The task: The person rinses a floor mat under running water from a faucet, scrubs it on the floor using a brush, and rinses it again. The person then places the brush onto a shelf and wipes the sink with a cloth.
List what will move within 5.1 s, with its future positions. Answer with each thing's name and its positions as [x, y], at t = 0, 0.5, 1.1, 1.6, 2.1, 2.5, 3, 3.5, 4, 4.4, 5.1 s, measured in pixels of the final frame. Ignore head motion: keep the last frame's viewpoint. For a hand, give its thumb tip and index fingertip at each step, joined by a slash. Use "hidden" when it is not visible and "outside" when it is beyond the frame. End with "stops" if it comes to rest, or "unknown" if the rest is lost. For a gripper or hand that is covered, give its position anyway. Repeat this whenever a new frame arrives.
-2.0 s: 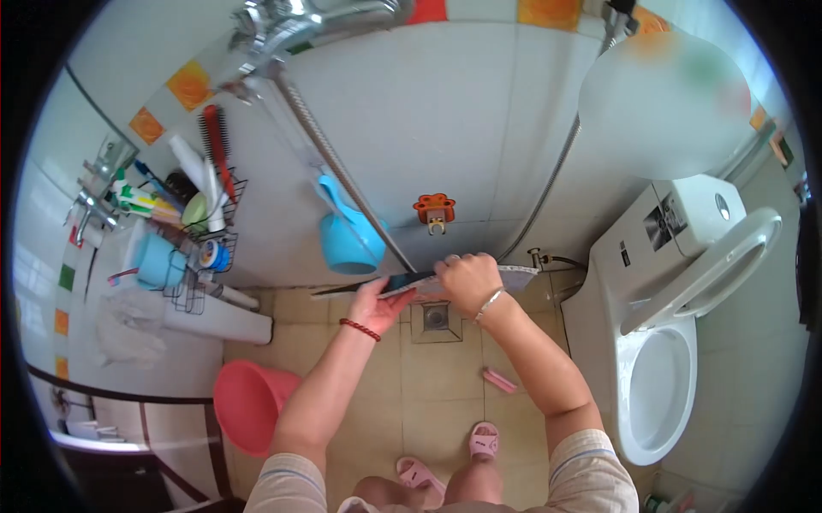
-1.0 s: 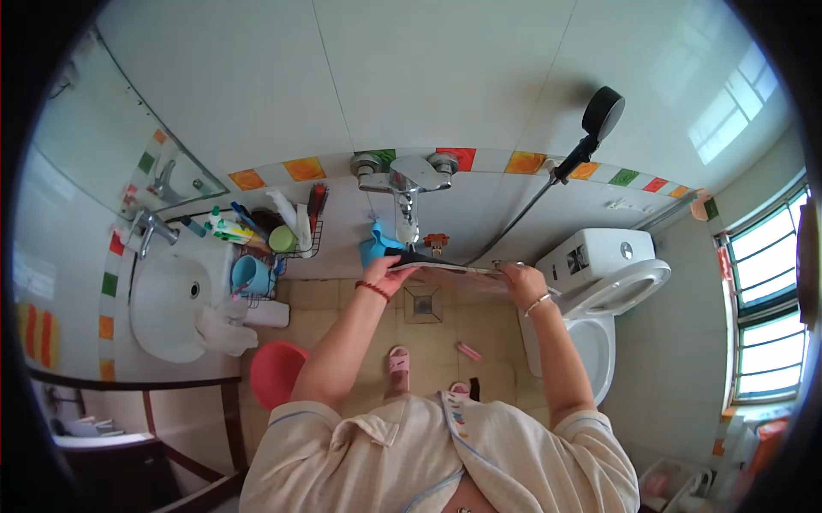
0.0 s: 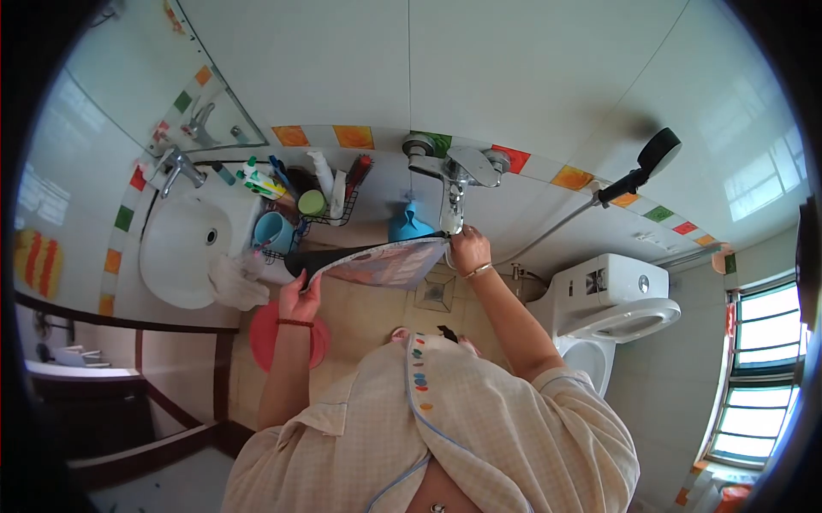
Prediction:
printed floor mat with black backing: [379, 264] [385, 285] [450, 330] [464, 295] [436, 262] [418, 273] [441, 271] [445, 269] [440, 272] [438, 262] [457, 259]
left hand: [300, 271]/[307, 266] [313, 283]/[331, 277] [429, 298]/[426, 298] [446, 283]/[453, 275] [412, 268]/[431, 261] [387, 257]/[402, 246] [434, 250]/[434, 235] [440, 236]/[445, 230] [437, 239]/[440, 232] [419, 252]/[418, 243] [438, 243]/[440, 232]
right hand: [454, 241]/[455, 236] [444, 259]/[441, 255] [486, 331]/[481, 321] [489, 356]/[486, 345] [465, 275]/[479, 237] [443, 253]/[442, 242] [446, 243]/[452, 240] [458, 249]/[457, 234] [452, 243]/[453, 236] [454, 242]/[457, 236] [470, 237]/[471, 227]

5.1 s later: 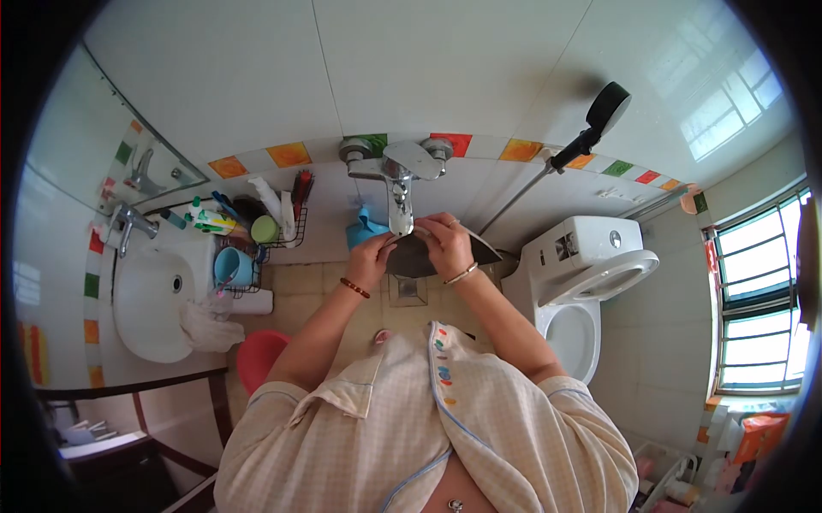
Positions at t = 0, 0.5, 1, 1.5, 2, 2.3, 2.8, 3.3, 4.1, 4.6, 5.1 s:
printed floor mat with black backing: [415, 259] [435, 255] [476, 261] [496, 268] [428, 263] [392, 257] [360, 264] [342, 276] [334, 283] [348, 285] [400, 270]
left hand: [393, 246]/[393, 234] [401, 249]/[405, 235] [393, 262]/[397, 250] [408, 243]/[414, 233] [338, 245]/[344, 233] [307, 256]/[306, 246] [272, 269]/[268, 260] [254, 293]/[246, 283] [247, 300]/[241, 292] [253, 294]/[249, 285] [295, 265]/[294, 255]
right hand: [423, 234]/[422, 224] [466, 233]/[465, 222] [538, 232]/[541, 223] [585, 254]/[585, 247] [523, 247]/[521, 240] [483, 233]/[480, 225] [444, 227]/[441, 218] [416, 234]/[413, 224] [414, 236]/[409, 227] [438, 243]/[435, 233] [499, 243]/[499, 231]

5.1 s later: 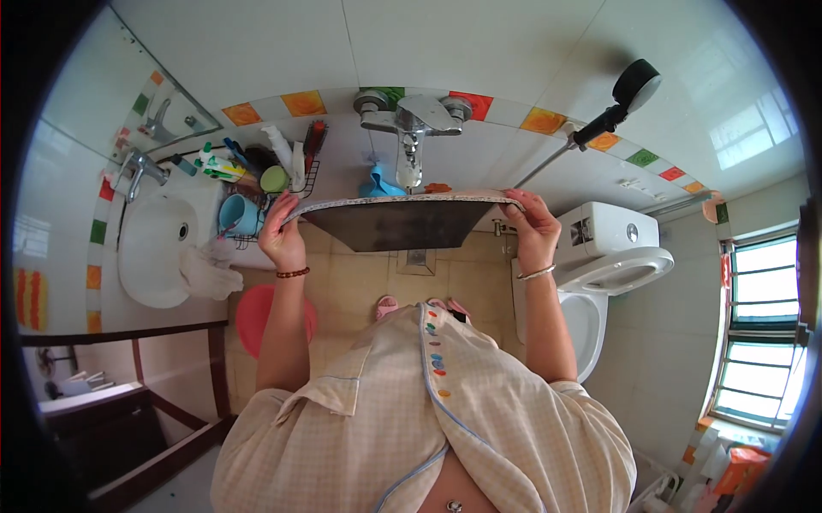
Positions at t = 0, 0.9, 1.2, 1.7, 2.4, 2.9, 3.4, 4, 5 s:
printed floor mat with black backing: [402, 223] [485, 232] [497, 232] [436, 234] [381, 234] [370, 242] [352, 243] [349, 260] [350, 269]
left hand: [296, 211]/[295, 199] [402, 199]/[405, 191] [419, 195]/[415, 188] [390, 215]/[396, 202] [391, 205]/[392, 196] [352, 213]/[361, 199] [332, 217]/[329, 209] [334, 214]/[325, 225] [339, 222]/[330, 244]
right hand: [510, 207]/[511, 195] [592, 234]/[596, 225] [603, 236]/[606, 228] [499, 217]/[501, 208] [415, 203]/[404, 188] [409, 205]/[404, 193] [408, 211]/[409, 200] [393, 189]/[389, 194] [399, 189]/[396, 196]

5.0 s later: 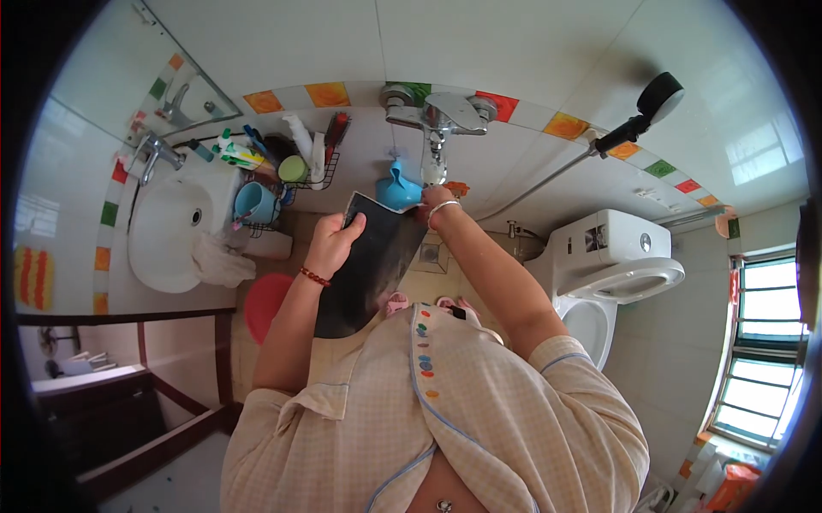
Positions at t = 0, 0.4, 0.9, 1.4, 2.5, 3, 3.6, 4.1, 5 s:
printed floor mat with black backing: [367, 263] [360, 267] [363, 261] [344, 251] [318, 282] [320, 279] [375, 266] [438, 226] [412, 233]
left hand: [361, 215]/[351, 237] [349, 221]/[338, 243] [347, 212]/[333, 234] [319, 233]/[312, 249] [305, 273]/[294, 284] [324, 262]/[313, 271] [384, 215]/[382, 223] [442, 207]/[442, 204] [401, 196]/[400, 196]
right hand: [418, 186]/[415, 192] [416, 189]/[408, 189] [409, 197]/[401, 201] [434, 207]/[429, 208] [429, 243]/[435, 221] [408, 233]/[416, 221] [420, 179]/[411, 180] [473, 240]/[473, 221] [424, 205]/[428, 201]

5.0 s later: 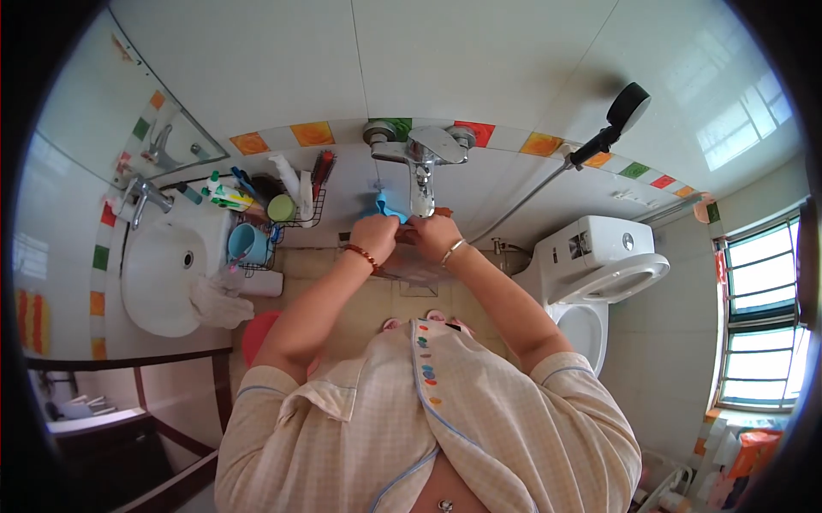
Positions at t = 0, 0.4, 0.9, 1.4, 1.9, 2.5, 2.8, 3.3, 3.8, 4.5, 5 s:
printed floor mat with black backing: [406, 263] [365, 253] [369, 277] [420, 277] [440, 280] [398, 295] [434, 262] [471, 272] [479, 296] [452, 257] [434, 246]
left hand: [392, 229]/[390, 229] [343, 240]/[341, 235] [322, 273]/[316, 269] [424, 275]/[427, 251] [417, 272]/[415, 273] [411, 258]/[411, 258] [418, 252]/[424, 252] [443, 236]/[444, 236] [427, 265]/[434, 256] [389, 219]/[398, 227] [388, 250]/[391, 256]
right hand: [415, 235]/[418, 231] [436, 235]/[435, 229] [402, 233]/[408, 223] [415, 264]/[418, 254] [462, 257]/[463, 254] [414, 247]/[421, 250] [436, 298]/[444, 281] [496, 289]/[496, 286] [502, 278]/[502, 277] [457, 238]/[455, 237] [437, 232]/[438, 228]

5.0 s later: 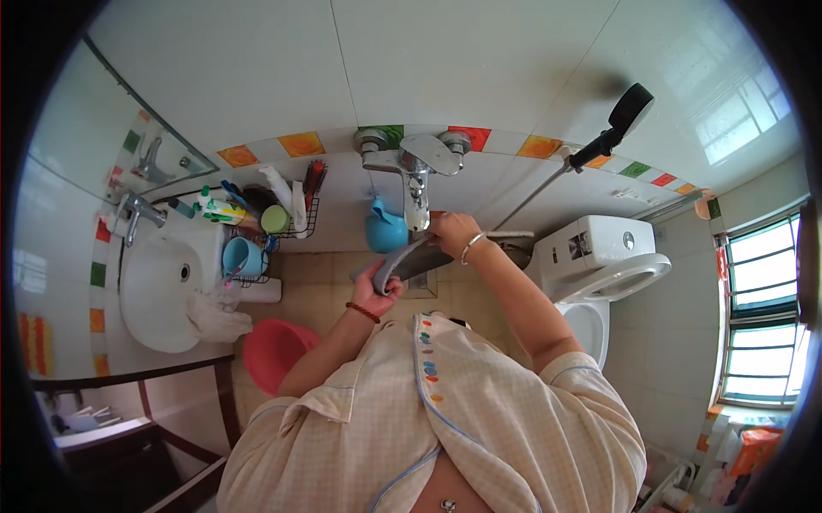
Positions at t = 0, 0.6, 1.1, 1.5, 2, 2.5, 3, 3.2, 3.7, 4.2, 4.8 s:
printed floor mat with black backing: [430, 256] [376, 264] [346, 275] [411, 262] [475, 250] [486, 261] [421, 291] [413, 293] [391, 316] [374, 366] [361, 397]
left hand: [384, 262]/[387, 268] [318, 277]/[316, 286] [277, 294]/[277, 299] [335, 269]/[335, 275] [396, 237]/[394, 244] [419, 246]/[420, 251] [378, 288]/[378, 293] [361, 301]/[362, 305] [352, 340]/[354, 341] [340, 383]/[345, 377] [327, 410]/[331, 406]
right hand: [433, 242]/[434, 237] [443, 235]/[439, 228] [419, 245]/[417, 240] [490, 220]/[487, 214] [560, 234]/[552, 226] [566, 245]/[558, 239] [473, 210]/[455, 181] [485, 224]/[470, 193] [535, 369]/[536, 367] [519, 424]/[518, 424] [539, 427]/[539, 427]

